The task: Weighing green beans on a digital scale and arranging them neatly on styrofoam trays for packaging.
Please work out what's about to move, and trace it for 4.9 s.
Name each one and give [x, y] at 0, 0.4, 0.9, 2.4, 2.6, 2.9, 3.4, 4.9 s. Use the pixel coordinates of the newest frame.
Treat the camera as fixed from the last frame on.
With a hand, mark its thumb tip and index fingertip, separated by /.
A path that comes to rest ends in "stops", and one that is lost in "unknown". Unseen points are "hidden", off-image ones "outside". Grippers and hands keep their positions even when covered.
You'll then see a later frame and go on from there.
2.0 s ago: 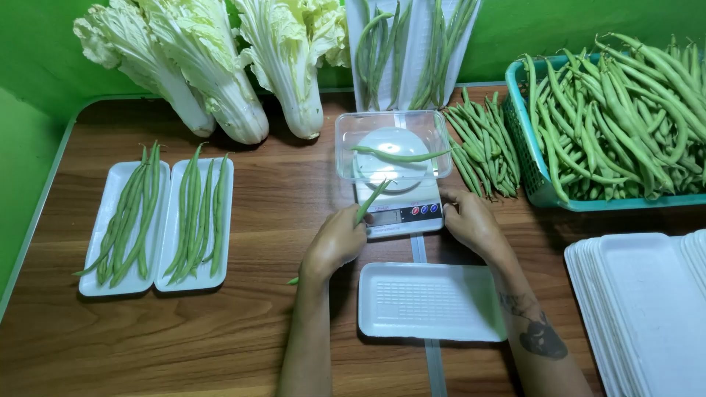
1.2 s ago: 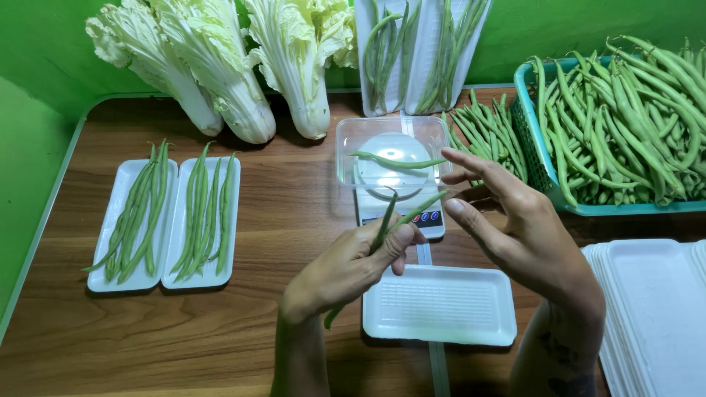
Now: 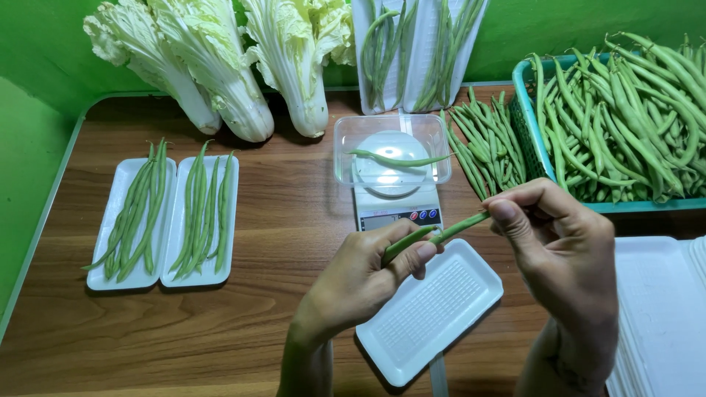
long curved green bean: [450, 232] [482, 213] [421, 194] [415, 164] stops
long slender green bean: [393, 251] [360, 248] [327, 225] [397, 280] [406, 295] [405, 283] [489, 204] [438, 214]
left hand: [434, 249]/[420, 274] [394, 251]/[396, 261] [353, 213]/[358, 223] [405, 226]/[409, 225] [427, 236]/[427, 243] [432, 248]/[428, 255] [415, 248]/[418, 248] [348, 214]/[354, 219]
right hand: [493, 205]/[491, 206] [586, 163]/[579, 183] [469, 226]/[463, 199] [452, 229]/[459, 215] [435, 230]/[419, 207] [449, 208]/[448, 207] [591, 150]/[588, 156] [508, 244]/[498, 225]

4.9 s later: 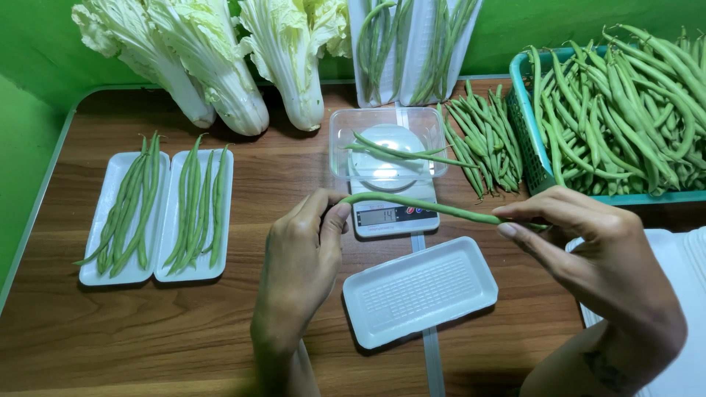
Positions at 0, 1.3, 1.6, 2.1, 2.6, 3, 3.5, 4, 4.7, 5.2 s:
long slender green bean: [435, 206] [404, 159] stops
long thin green bean: hidden [558, 90] [559, 92] [569, 58] [560, 70] [385, 244] [408, 244] [435, 295] [538, 212] [448, 200]
left hand: [344, 207]/[350, 212] [339, 205]/[326, 168] [345, 208]/[329, 171] [350, 209]/[339, 173] [368, 207]/[365, 177] [372, 198]/[366, 176] [371, 201]/[387, 189] [453, 247]/[457, 252] [427, 258]/[428, 257] [363, 205]/[373, 223]
right hand: [505, 237]/[495, 217] [535, 131]/[539, 125] [536, 117]/[553, 112] [564, 94]/[571, 97] [571, 138]/[559, 141] [449, 268]/[450, 277] [453, 250]/[438, 236] [449, 238]/[451, 231] [666, 168]/[657, 176] [520, 220]/[512, 205]

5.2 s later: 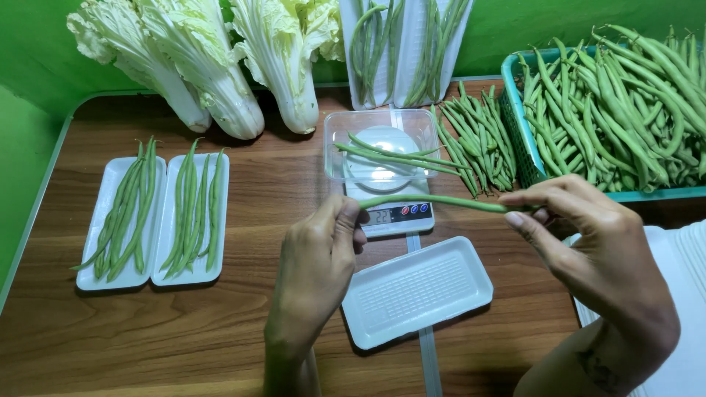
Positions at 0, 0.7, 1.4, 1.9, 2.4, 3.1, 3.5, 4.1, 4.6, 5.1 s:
long thin green bean: [432, 198] [405, 148] stops
pointed green bean: [558, 159] [558, 159] [558, 159] [556, 156] [565, 149] [406, 238] [399, 241] [411, 231] [416, 229] [350, 267]
left hand: [355, 206]/[366, 223] [324, 196]/[314, 168] [326, 199]/[321, 179] [330, 203]/[327, 181] [340, 203]/[335, 183] [391, 216]/[390, 203] [382, 218]/[387, 202] [404, 243]/[427, 220] [417, 234]/[419, 227] [420, 250]/[414, 243]
right hand: [509, 218]/[502, 203] [460, 151]/[463, 139] [443, 172]/[436, 161] [546, 188]/[553, 168] [577, 171]/[577, 165] [451, 260]/[421, 252] [440, 277]/[417, 256] [424, 240]/[423, 224] [420, 240]/[427, 223] [429, 235]/[425, 245]

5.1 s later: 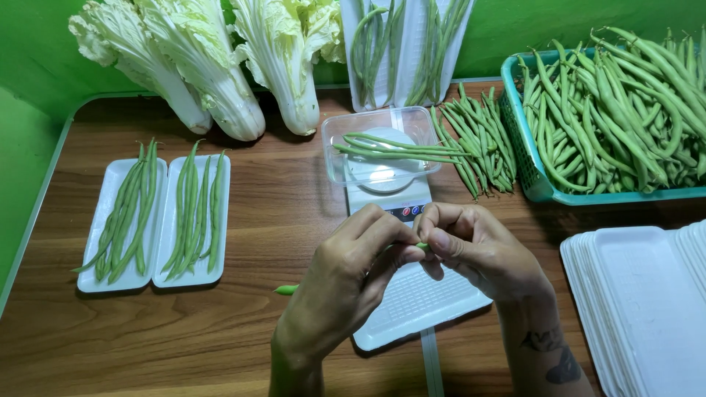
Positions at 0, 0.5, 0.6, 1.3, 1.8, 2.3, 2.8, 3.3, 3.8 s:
pointed green bean: [353, 270] [327, 272] [328, 263] [329, 254] [381, 235] [421, 274] [428, 281] [424, 290] [418, 299]
left hand: [421, 252]/[415, 245] [381, 230]/[390, 229] [371, 237]/[401, 225] [391, 224]/[396, 216] [402, 235]/[402, 223] [435, 279]/[439, 276] [436, 285]/[440, 276] [427, 280]/[433, 268] [428, 306]/[435, 297]
right hand: [430, 237]/[426, 248] [410, 235]/[402, 222] [409, 232]/[409, 226] [435, 201]/[427, 217] [490, 159]/[492, 146] [445, 301]/[437, 257] [429, 274]/[434, 269] [429, 257]/[426, 249] [434, 294]/[450, 294]

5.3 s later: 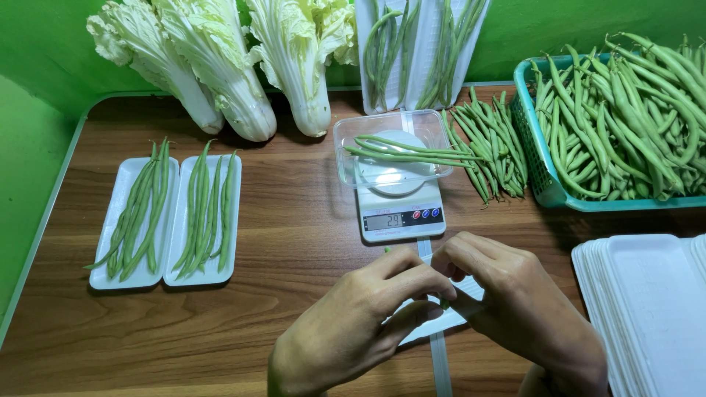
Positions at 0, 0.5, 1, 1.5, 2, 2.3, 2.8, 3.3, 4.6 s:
pointed green bean: hidden hidden [405, 160] [397, 176] stops
long straight green bean: hidden hidden hidden [566, 110] [566, 110] [570, 120] [567, 147] [562, 200] [407, 305]
left hand: [442, 313]/[453, 299] [437, 302]/[448, 288] [396, 251]/[399, 223] [390, 247]/[392, 222] [390, 248]/[393, 227] [393, 248]/[396, 224] [395, 250]/[399, 226] [401, 243]/[383, 200] [434, 266]/[430, 271]
right hand: [433, 286]/[448, 282] [430, 285]/[436, 278] [452, 163]/[452, 159] [544, 155]/[552, 139] [581, 172]/[619, 149] [587, 167]/[599, 162] unknown

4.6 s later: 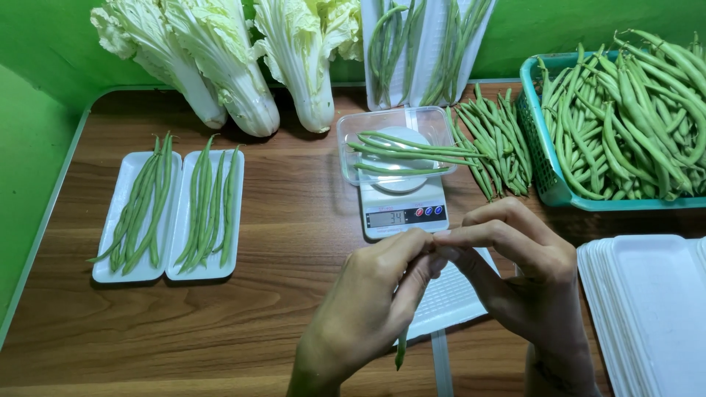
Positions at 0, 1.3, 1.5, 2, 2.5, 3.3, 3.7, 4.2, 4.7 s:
long straight green bean: [410, 300] [424, 267] [466, 236] [514, 202] [417, 154] [425, 159] stops
slightly curved green bean: hidden hidden hidden hidden hidden hidden [577, 138] [579, 138] [619, 134]
left hand: [437, 262]/[433, 267] [434, 266]/[432, 262] [435, 271]/[433, 265] [396, 241]/[402, 227] [325, 200]/[279, 148] [349, 211]/[316, 159] [348, 212]/[318, 158] [353, 216]/[325, 162] [359, 218]/[334, 165]
right hand: [445, 249]/[442, 236] [488, 216]/[496, 204] [549, 188]/[566, 185] [641, 180]/[644, 163] [484, 179]/[483, 170] [610, 157]/[618, 137] [598, 178]/[599, 163] [584, 178]/[610, 157] [663, 157]/[666, 146]

